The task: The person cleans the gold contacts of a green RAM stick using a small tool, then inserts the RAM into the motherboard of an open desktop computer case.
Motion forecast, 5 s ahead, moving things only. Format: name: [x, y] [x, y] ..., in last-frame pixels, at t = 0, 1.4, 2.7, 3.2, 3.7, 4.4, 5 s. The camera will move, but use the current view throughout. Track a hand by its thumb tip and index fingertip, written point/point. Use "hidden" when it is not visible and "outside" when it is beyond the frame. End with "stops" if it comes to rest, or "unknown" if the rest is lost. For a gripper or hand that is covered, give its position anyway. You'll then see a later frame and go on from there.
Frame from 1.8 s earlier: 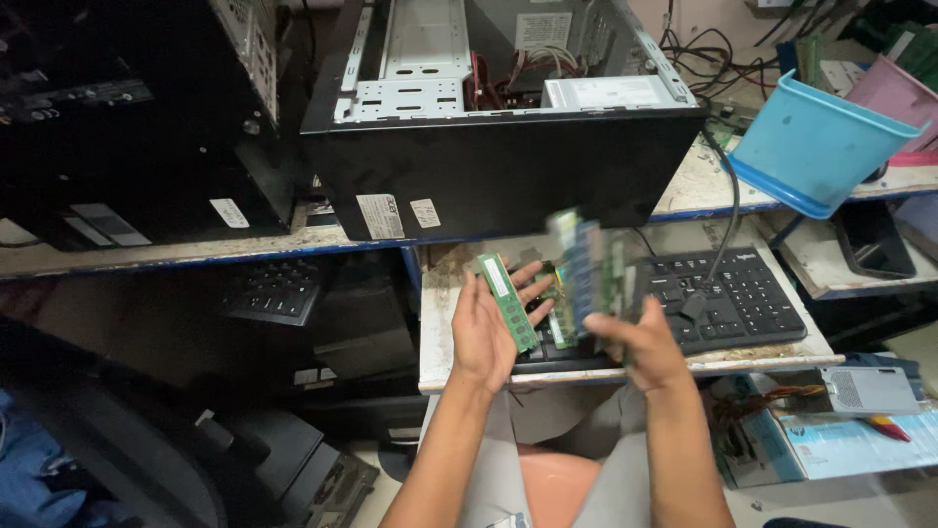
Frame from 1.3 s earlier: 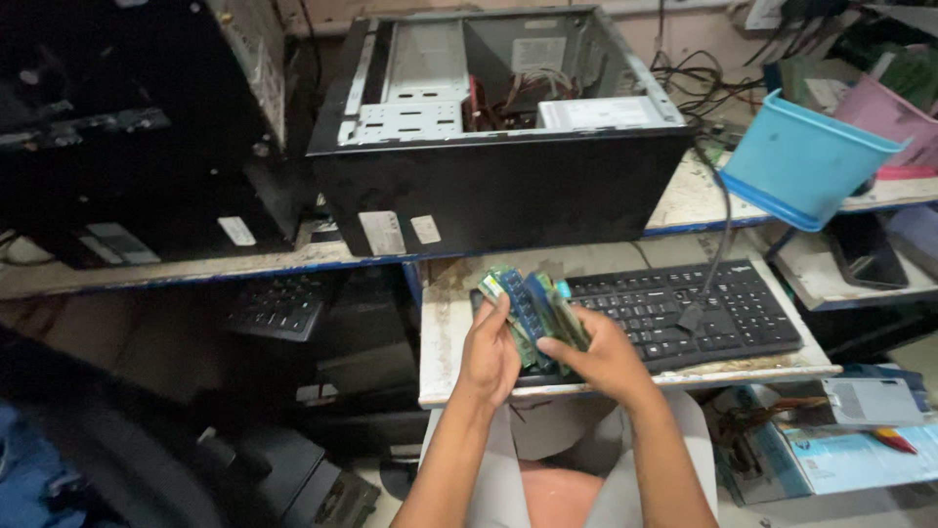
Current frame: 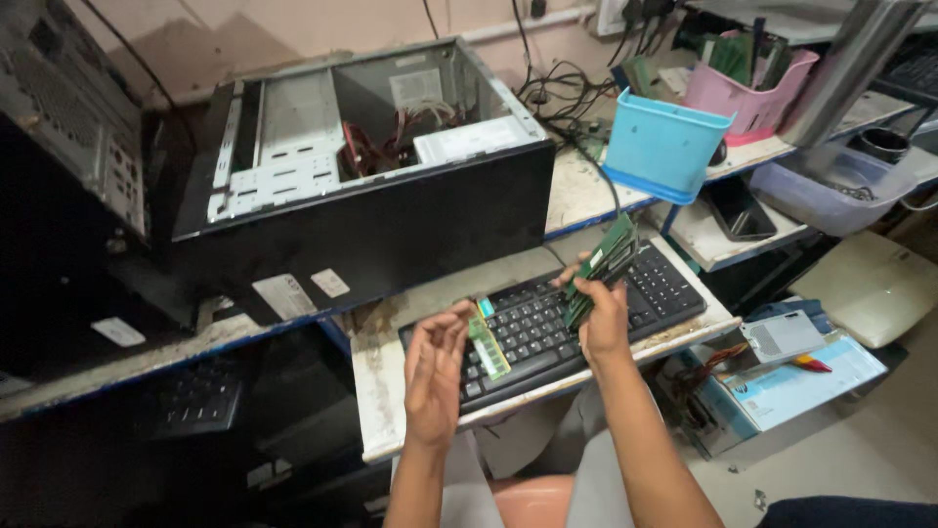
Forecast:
large bunch of green and blue RAM sticks: [601, 271] [595, 287] [724, 58] [712, 56] [702, 61] hidden hidden
left hand: [426, 341]/[453, 317] [434, 334]/[434, 328] stops
right hand: [581, 280]/[586, 255] [558, 270]/[580, 253] [694, 45]/[757, 19] [684, 42]/[715, 31] [704, 23]/outside [637, 70]/[630, 65] outside

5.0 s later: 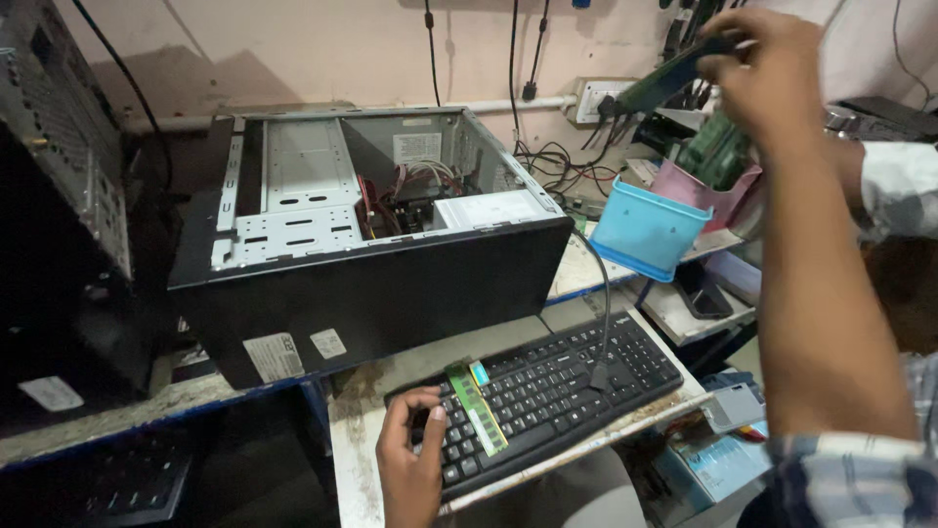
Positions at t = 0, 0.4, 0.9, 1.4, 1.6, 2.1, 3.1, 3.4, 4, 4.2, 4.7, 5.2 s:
small bunch of green and blue RAM sticks: [671, 76] [529, 383] [461, 391] [473, 396] [480, 395] stops
left hand: [440, 411]/[439, 407] [409, 390]/[464, 381] [465, 403]/[462, 380] [456, 395]/[478, 389] [466, 397]/[482, 392] [484, 407]/[480, 392] [504, 424]/[468, 389] [490, 415]/[468, 391] [484, 412]/[464, 391] [489, 417]/[466, 393] [485, 410]/[470, 385] [488, 418]/[469, 385]
right hand: [710, 68]/[708, 41] [569, 347]/[567, 331] [511, 361]/[498, 350] [486, 398]/[484, 394] [496, 391]/[492, 389] [504, 383]/[499, 381] [505, 386]/[505, 377] [505, 389]/[506, 378] [505, 395]/[513, 376] [503, 396]/[513, 376] [498, 398]/[512, 382] [499, 397]/[503, 383]

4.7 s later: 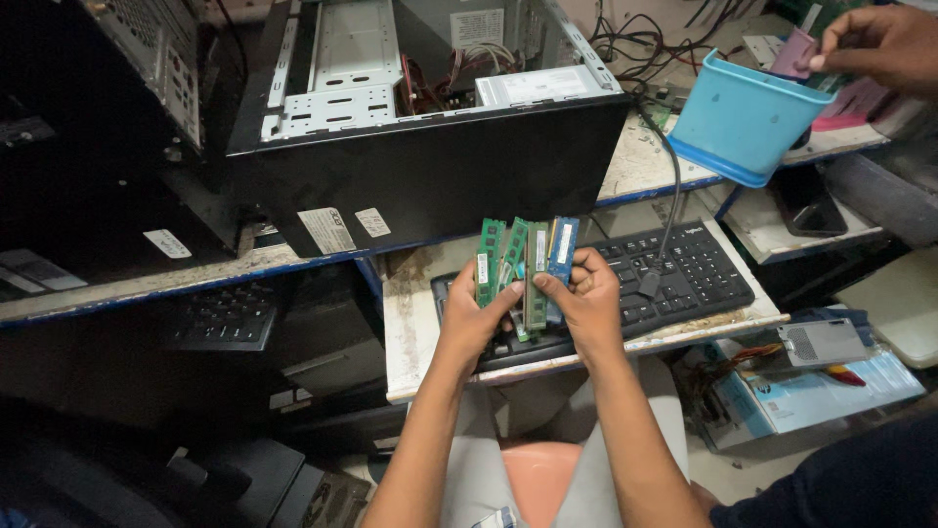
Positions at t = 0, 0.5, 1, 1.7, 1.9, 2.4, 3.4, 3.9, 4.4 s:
small bunch of green and blue RAM sticks: [528, 270] [524, 272] [522, 270] [529, 275] [530, 274] [530, 274] [619, 267] [562, 271] [550, 267]
left hand: [521, 284]/[510, 262] [524, 292]/[509, 262] [527, 292]/[512, 262] [489, 271]/[510, 261] [490, 271]/[512, 261] [502, 274]/[524, 271] [505, 272]/[525, 260] [503, 278]/[523, 266] [510, 261]/[511, 257]
right hand: [538, 275]/[554, 262] [539, 275]/[545, 264] [553, 261]/[544, 264] [555, 264]/[557, 257] [557, 266]/[563, 247] [543, 270]/[564, 234] [630, 256]/[616, 251] [571, 256]/[572, 230] [558, 269]/[573, 230]

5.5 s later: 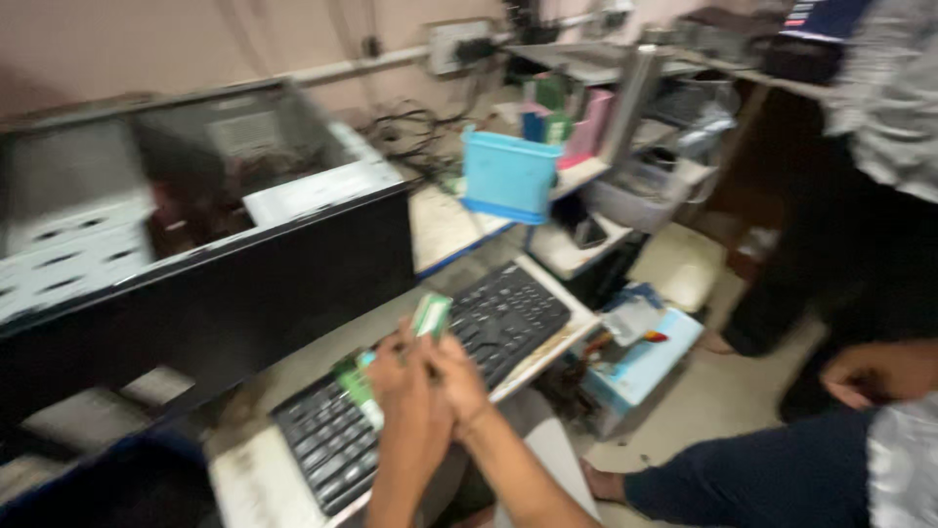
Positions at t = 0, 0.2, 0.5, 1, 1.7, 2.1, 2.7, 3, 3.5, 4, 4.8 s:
light green RAM stick: [359, 390] [359, 390] [359, 390] [359, 390] [359, 390] [359, 390] [359, 390] [363, 405] [345, 416] stops
small bunch of green and blue RAM sticks: [428, 323] [427, 336] [429, 334] [551, 89] [528, 132] [511, 136] hidden hidden hidden hidden hidden
left hand: [437, 382]/[405, 321] [431, 392]/[400, 327] [338, 399]/[317, 365] [322, 407]/[313, 376] [311, 411]/[307, 374] [315, 411]/[309, 377] [345, 388]/[307, 382] [353, 383]/[313, 374] [345, 379]/[346, 364] [333, 371]/[347, 391] [336, 368]/[351, 387]
right hand: [425, 341]/[412, 320] [432, 332]/[418, 320] [450, 308]/[441, 298] [552, 70]/[564, 43] [550, 121]/[568, 88] [435, 272]/[445, 267] [362, 367]/[354, 349] [379, 360]/[373, 341] [362, 379]/[355, 359] stops

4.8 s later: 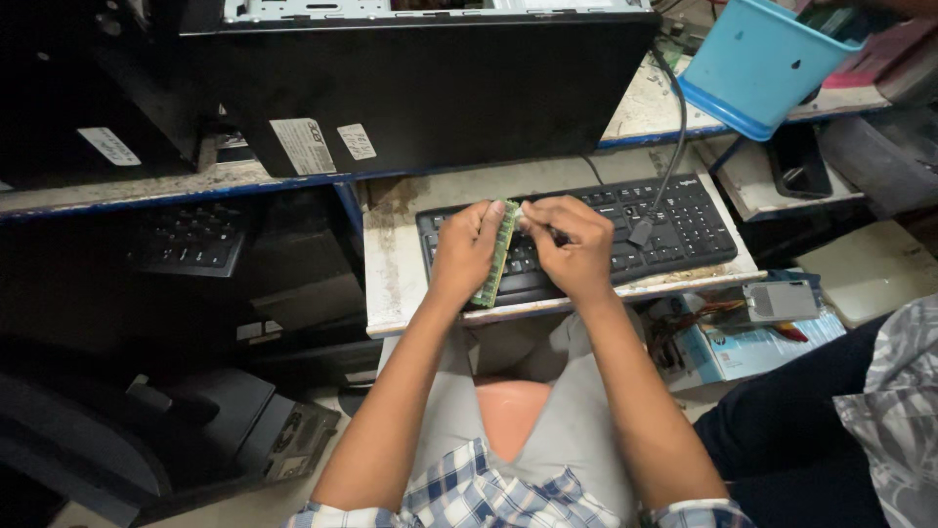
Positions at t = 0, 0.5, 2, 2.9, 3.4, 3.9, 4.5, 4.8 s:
right hand: [527, 220]/[527, 207] [523, 228]/[518, 218] [515, 234]/[513, 224] [517, 228]/[521, 223] [519, 219]/[526, 217] [524, 229]/[526, 226] [524, 213]/[523, 196] [513, 224]/[510, 209]

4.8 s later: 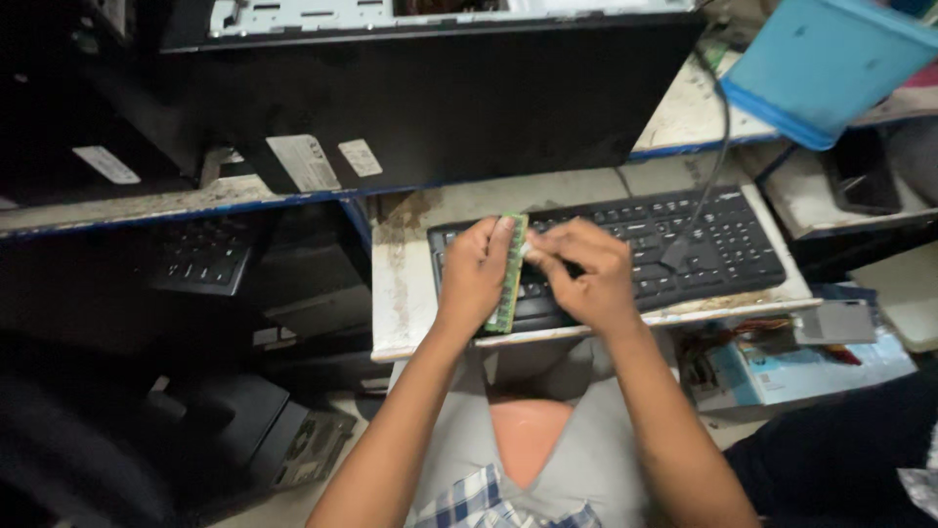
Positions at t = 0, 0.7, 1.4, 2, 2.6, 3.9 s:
light green RAM stick: [509, 273] [511, 272] [505, 272] [503, 261] [539, 265] [524, 258]
small white eraser in blue and yellow sleeve: [529, 249] [528, 270] [518, 305] [527, 297] [566, 273] [529, 312]
left hand: [510, 224]/[519, 249] [508, 217]/[516, 248] [500, 221]/[512, 252] [495, 217]/[515, 237] [538, 247]/[536, 272] [515, 232]/[524, 259]
right hand: [535, 251]/[531, 236] [534, 279]/[531, 265] [523, 323]/[520, 313] [518, 298]/[521, 284] [560, 276]/[558, 260] [535, 312]/[533, 306]

